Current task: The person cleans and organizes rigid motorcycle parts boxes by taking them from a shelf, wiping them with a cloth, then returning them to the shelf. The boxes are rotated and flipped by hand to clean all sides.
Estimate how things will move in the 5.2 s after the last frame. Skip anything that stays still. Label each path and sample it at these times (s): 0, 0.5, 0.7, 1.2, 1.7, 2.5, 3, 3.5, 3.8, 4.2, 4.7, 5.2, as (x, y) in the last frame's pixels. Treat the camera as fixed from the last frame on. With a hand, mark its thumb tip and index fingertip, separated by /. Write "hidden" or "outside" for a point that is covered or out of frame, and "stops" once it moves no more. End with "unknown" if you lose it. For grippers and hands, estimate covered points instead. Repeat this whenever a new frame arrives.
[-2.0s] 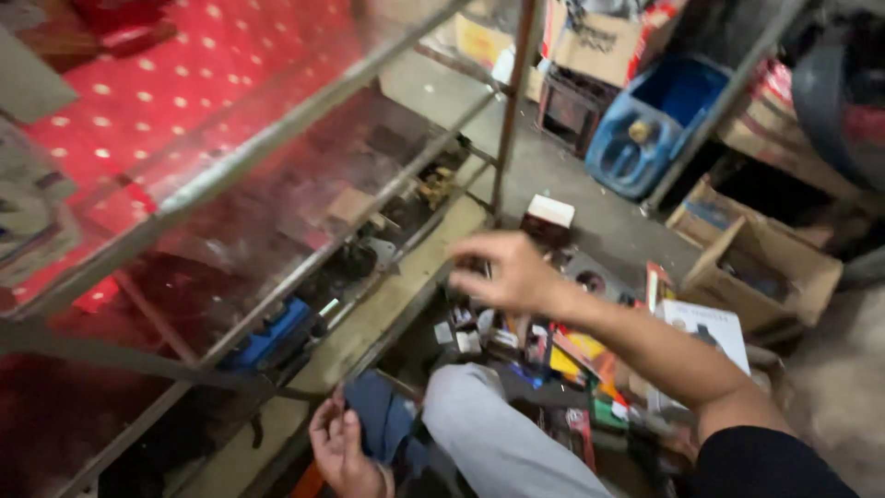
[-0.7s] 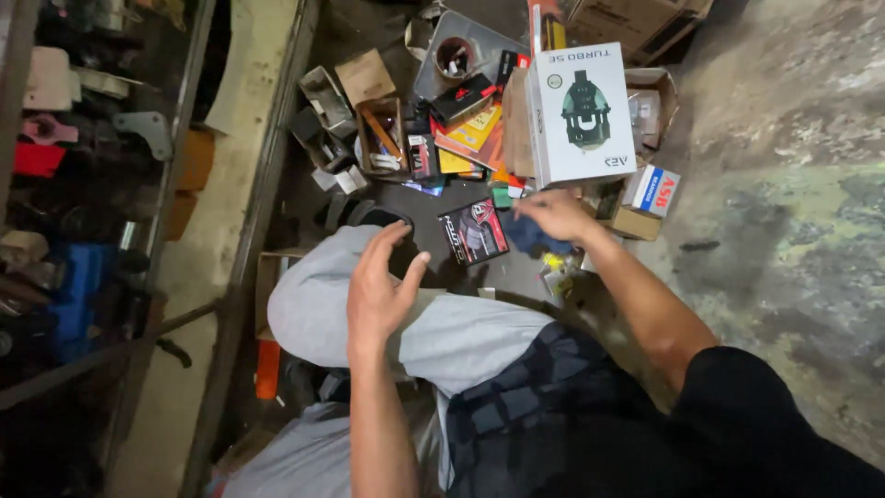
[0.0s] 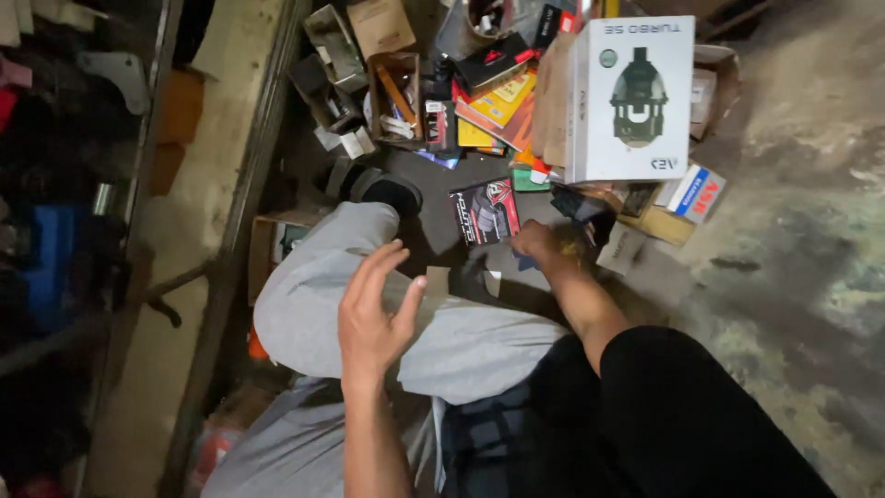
black and red clutch box: (485, 212) (485, 212) (482, 204) (465, 187) (454, 190) (443, 211) (333, 253) outside outside outside outside outside
blue cloth: (530, 257) (503, 255) (501, 258) (479, 247) (470, 249) (478, 264) (483, 276) (380, 471) outside (249, 448) outside (3, 495)
left hand: (421, 280)/(401, 252) (426, 275)/(404, 244) (426, 274)/(405, 244) (429, 272)/(407, 241) (436, 271)/(412, 236) (400, 275)/(370, 245) (261, 402)/(193, 306) outside outside outside (94, 492)/(68, 452) (107, 473)/(93, 429)
right hand: (501, 241)/(526, 232) (487, 232)/(524, 219) (484, 236)/(522, 223) (467, 216)/(487, 212) (458, 216)/(464, 221) (467, 231)/(467, 236) (461, 220)/(451, 229) (301, 407)/(323, 469) (237, 453)/outside (165, 396)/(166, 443) (10, 496)/outside outside

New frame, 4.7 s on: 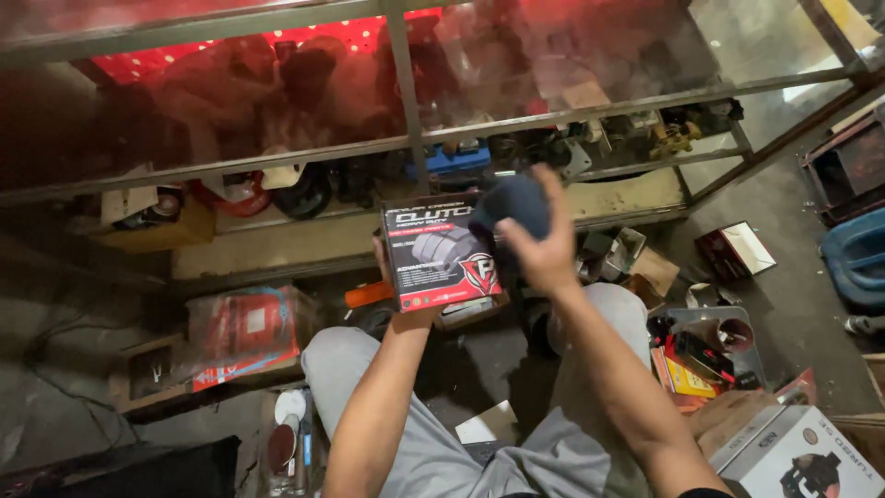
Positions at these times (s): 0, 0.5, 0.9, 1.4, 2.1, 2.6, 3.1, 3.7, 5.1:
black and red clutch box: (441, 253) (443, 258) (450, 264) (453, 274) (438, 259) (422, 256) (420, 267) (431, 279) (404, 263)
blue cloth: (512, 210) (463, 217) (445, 236) (446, 225) (395, 262) (406, 272) (412, 280) (419, 259) (415, 269)
left hand: (375, 243)/(420, 223) (387, 245)/(430, 230) (394, 245)/(435, 220) (396, 255)/(430, 227) (383, 260)/(406, 237) (371, 252)/(409, 229) (366, 264)/(406, 239) (377, 275)/(408, 245) (351, 268)/(387, 235)
right hand: (503, 229)/(531, 176) (452, 234)/(450, 197) (433, 262)/(431, 216) (426, 242)/(432, 197) (403, 285)/(393, 246) (402, 288)/(400, 242) (407, 293)/(401, 252) (417, 267)/(411, 226) (418, 299)/(410, 259)

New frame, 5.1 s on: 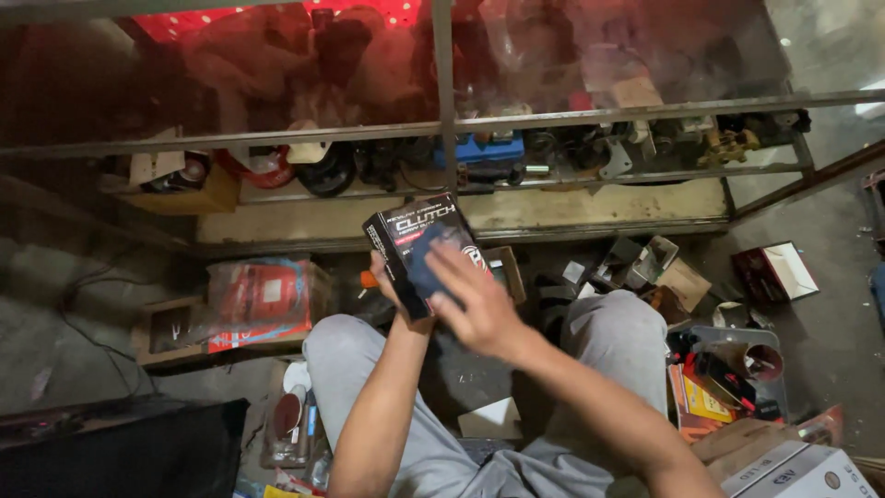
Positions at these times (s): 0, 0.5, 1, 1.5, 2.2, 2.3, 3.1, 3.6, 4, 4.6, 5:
black and red clutch box: (426, 253) (441, 262) (462, 282) (470, 287) (464, 287) (463, 283) (427, 250) (438, 250) (466, 283) stops
blue cloth: (437, 263) (445, 262) (476, 257) (488, 242) (489, 236) (520, 220) (425, 282) (420, 290) (456, 254) stops
left hand: (371, 252)/(411, 222) (393, 257)/(433, 230) (441, 276)/(466, 245) (437, 268)/(476, 248) (419, 265)/(460, 249) (408, 265)/(456, 245) (363, 263)/(396, 232) (379, 265)/(409, 254) (419, 272)/(455, 244) (422, 269)/(460, 245) (426, 265)/(468, 246)
right hand: (437, 294)/(433, 252) (440, 289)/(444, 238) (468, 257)/(477, 215) (476, 244)/(483, 207) (484, 230)/(490, 203) (512, 209)/(523, 183) (427, 312)/(417, 274) (418, 334)/(401, 296) (455, 269)/(453, 227) (458, 265)/(459, 224) (464, 258)/(467, 219)

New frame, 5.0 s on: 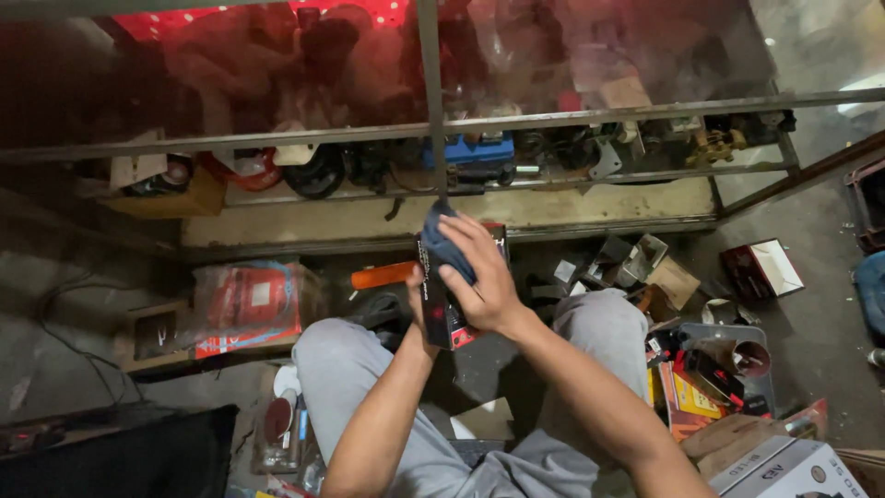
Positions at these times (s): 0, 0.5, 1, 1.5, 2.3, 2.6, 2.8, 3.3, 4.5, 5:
black and red clutch box: (460, 284) (443, 275) (419, 247) (411, 254) (404, 233) (464, 269) (442, 254) (463, 270) (419, 238) (449, 248)
blue cloth: (447, 245) (468, 213) (410, 279) (465, 247) (463, 247) (512, 226) (495, 237) (517, 232) (480, 266) (502, 275)
left hand: (417, 262)/(459, 241) (389, 259)/(427, 231) (359, 261)/(397, 238) (348, 252)/(382, 216) (370, 233)/(385, 232) (432, 250)/(435, 257) (414, 241)/(423, 246) (428, 250)/(432, 255) (388, 236)/(393, 238) (425, 244)/(400, 215)
right hand: (454, 254)/(456, 214) (462, 233)/(467, 201) (419, 315)/(401, 280) (461, 232)/(458, 201) (465, 254)/(474, 211) (508, 217)/(520, 179) (496, 233)/(509, 193) (522, 218)/(522, 196) (501, 247)/(491, 233) (518, 229)/(489, 227)

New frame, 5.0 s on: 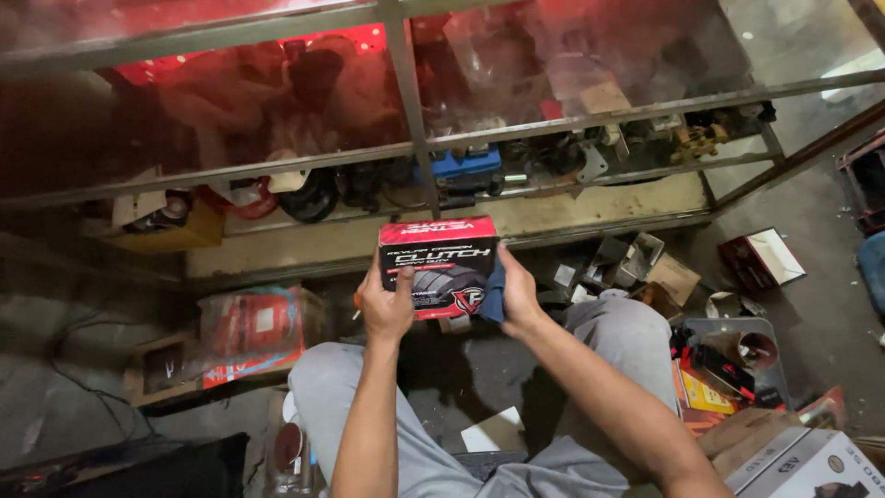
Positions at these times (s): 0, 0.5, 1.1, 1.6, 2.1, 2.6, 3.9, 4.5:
black and red clutch box: (438, 268) (448, 297) (435, 241) (393, 259) (396, 259) (393, 262) (409, 272) (413, 287)
blue cloth: (494, 292) (482, 261) (498, 254) (463, 278) (458, 281) (453, 283) (460, 289) (444, 293)
left hand: (413, 266)/(388, 239) (431, 283)/(409, 247) (385, 306)/(403, 288) (372, 286)/(400, 256) (374, 284)/(395, 268) (374, 289)/(403, 273) (392, 290)/(416, 272) (420, 281)/(441, 261)
right hand: (505, 245)/(477, 245) (471, 280)/(475, 240) (473, 247)/(480, 229) (438, 293)/(463, 248) (447, 295)/(476, 250) (436, 290)/(465, 242) (474, 260)/(472, 245) (445, 303)/(433, 255)

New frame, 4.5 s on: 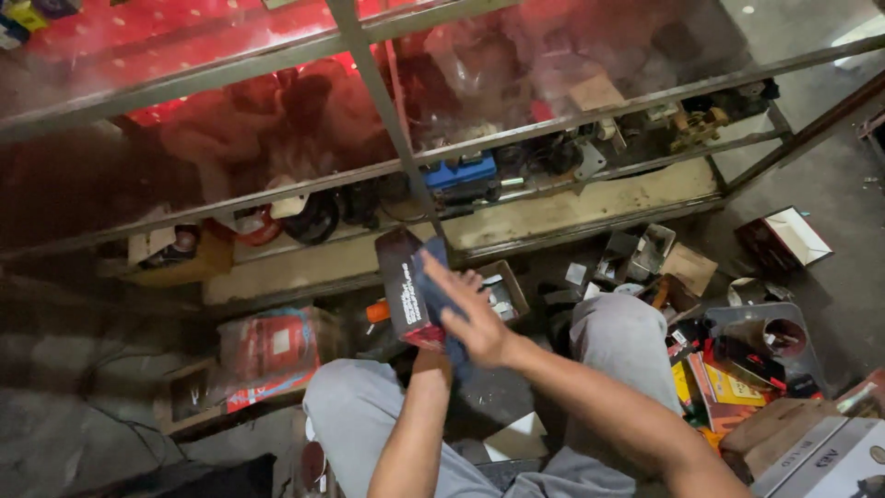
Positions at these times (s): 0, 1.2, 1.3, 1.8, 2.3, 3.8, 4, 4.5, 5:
black and red clutch box: (418, 288) (413, 292) (407, 283) (403, 288) (383, 294) (390, 286) (401, 286) (424, 294) (429, 288)
blue cloth: (440, 295) (425, 266) (426, 278) (396, 297) (417, 303) (429, 305) (403, 279) (427, 269) (441, 263)
left hand: (425, 282)/(445, 261) (408, 277)/(432, 256) (403, 281)/(428, 253) (402, 288)/(437, 262) (401, 287)/(420, 254) (392, 289)/(403, 264) (407, 289)/(407, 261) (408, 281)/(419, 250) (416, 274)/(430, 250)
right hand: (441, 305)/(427, 258) (407, 263)/(407, 216) (411, 279)/(412, 233) (390, 321)/(381, 262) (406, 300)/(411, 254) (423, 305)/(423, 264) (414, 298)/(401, 249) (422, 270)/(408, 226) (427, 246)/(417, 218)

